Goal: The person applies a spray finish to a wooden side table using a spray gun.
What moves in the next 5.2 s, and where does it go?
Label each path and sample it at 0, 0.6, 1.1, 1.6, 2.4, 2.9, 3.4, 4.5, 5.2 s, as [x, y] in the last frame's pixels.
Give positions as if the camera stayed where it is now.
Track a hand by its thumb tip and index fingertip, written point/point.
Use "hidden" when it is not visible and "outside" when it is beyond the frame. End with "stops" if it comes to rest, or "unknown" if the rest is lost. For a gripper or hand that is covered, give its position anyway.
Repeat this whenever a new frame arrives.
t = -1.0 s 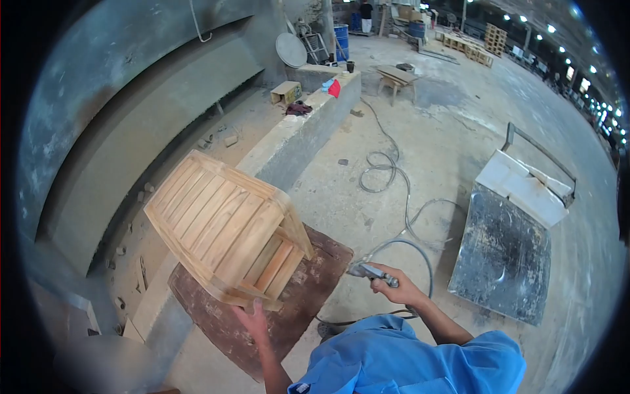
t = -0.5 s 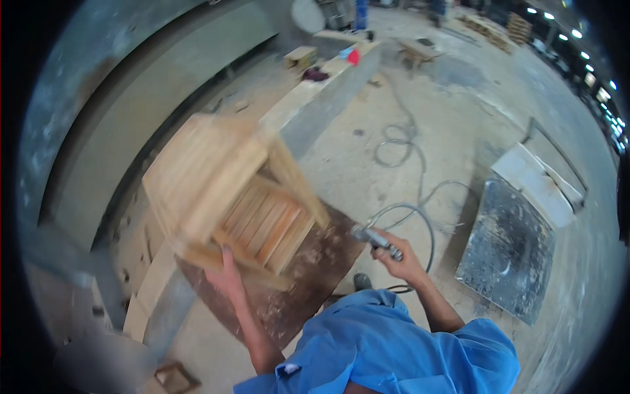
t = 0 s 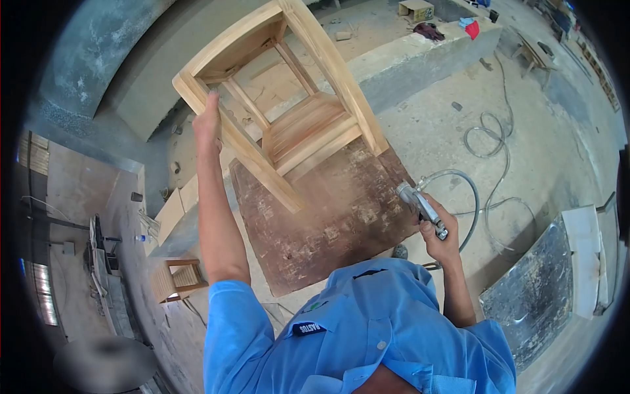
slatted wooden side table: [281, 108] [267, 99] [274, 104] [293, 124] [312, 154] [313, 155] [314, 159] [289, 131] [267, 107]
metal spray gun with hose: [421, 208] [371, 214] [408, 163] [431, 186] [393, 220] [391, 220] [391, 227] [533, 127] [350, 56]
left hand: [216, 92]/[215, 104] [202, 83]/[203, 95] [210, 100]/[211, 115] [258, 158]/[250, 161] [325, 222]/[304, 212] [326, 221]/[305, 211] [323, 224]/[304, 215] [225, 132]/[220, 139] [206, 125]/[208, 136]
right hand: [419, 222]/[420, 195] [374, 233]/[375, 196] [403, 182]/[402, 152] [430, 200]/[429, 177] [384, 229]/[396, 207] [381, 230]/[395, 206] [382, 240]/[394, 215] [528, 140]/[527, 116] [349, 61]/[353, 65]

